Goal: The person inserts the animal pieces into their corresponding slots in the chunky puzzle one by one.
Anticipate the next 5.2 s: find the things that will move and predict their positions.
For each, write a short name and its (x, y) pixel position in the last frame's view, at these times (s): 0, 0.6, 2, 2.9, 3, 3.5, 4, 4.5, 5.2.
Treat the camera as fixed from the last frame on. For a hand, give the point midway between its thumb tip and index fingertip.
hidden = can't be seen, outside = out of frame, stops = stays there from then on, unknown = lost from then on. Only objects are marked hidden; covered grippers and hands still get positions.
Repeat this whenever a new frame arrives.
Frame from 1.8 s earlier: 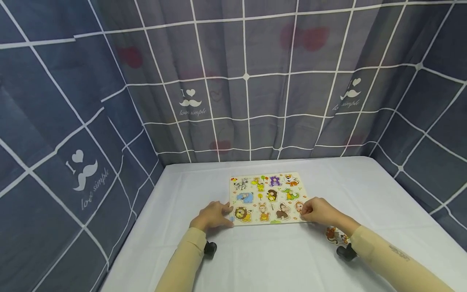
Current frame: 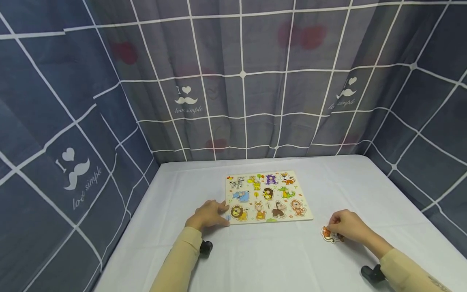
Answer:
orange tiger puzzle piece: (331, 235) (331, 235) (325, 226) (316, 215) (315, 213) (311, 209) (306, 205) (303, 201) (300, 197)
right hand: (331, 232) (333, 237) (328, 227) (317, 215) (317, 213) (312, 209) (305, 203) (301, 201) (298, 197)

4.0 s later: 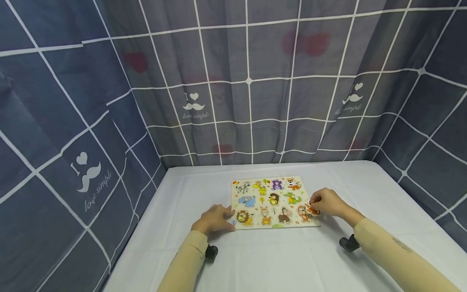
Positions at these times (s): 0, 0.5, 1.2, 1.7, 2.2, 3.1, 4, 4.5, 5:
orange tiger puzzle piece: (312, 210) (309, 207) (306, 202) (303, 198) (301, 195) (298, 189) (294, 185) stops
right hand: (312, 209) (307, 207) (304, 203) (301, 200) (298, 197) (296, 190) (293, 186) stops

